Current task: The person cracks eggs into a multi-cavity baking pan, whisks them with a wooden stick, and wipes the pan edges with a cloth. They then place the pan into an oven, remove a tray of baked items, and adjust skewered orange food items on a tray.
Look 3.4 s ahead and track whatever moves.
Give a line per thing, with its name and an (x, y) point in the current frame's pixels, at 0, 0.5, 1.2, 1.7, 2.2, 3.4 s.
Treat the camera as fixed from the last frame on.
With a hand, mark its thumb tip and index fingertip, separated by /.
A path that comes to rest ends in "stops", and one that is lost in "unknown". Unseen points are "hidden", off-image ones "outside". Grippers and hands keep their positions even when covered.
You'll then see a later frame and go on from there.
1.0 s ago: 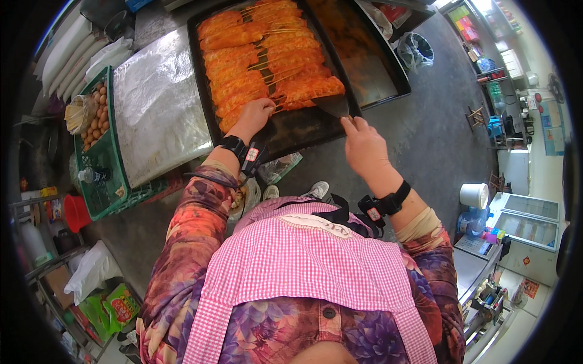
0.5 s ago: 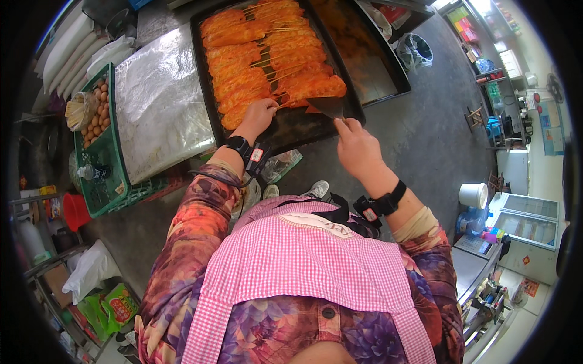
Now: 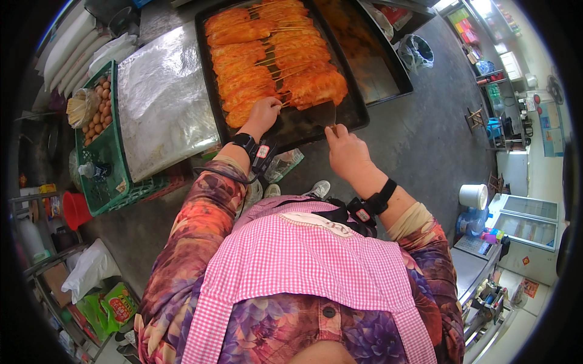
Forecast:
metal scraper spatula: (322, 115) (331, 110) (304, 118) (261, 122) (247, 132) (325, 101)
orange marinated meat skewer: (316, 87) (302, 59) (279, 135) (289, 125) (285, 125) (285, 129)
left hand: (278, 105)/(279, 104) (271, 95)/(271, 92) (246, 153)/(247, 149) (243, 158)/(245, 153) (239, 158)/(242, 153) (277, 95)/(274, 91)
right hand: (334, 149)/(331, 128) (347, 142)/(342, 124) (333, 145)/(323, 128) (279, 150)/(270, 131) (271, 160)/(260, 141) (356, 136)/(346, 118)

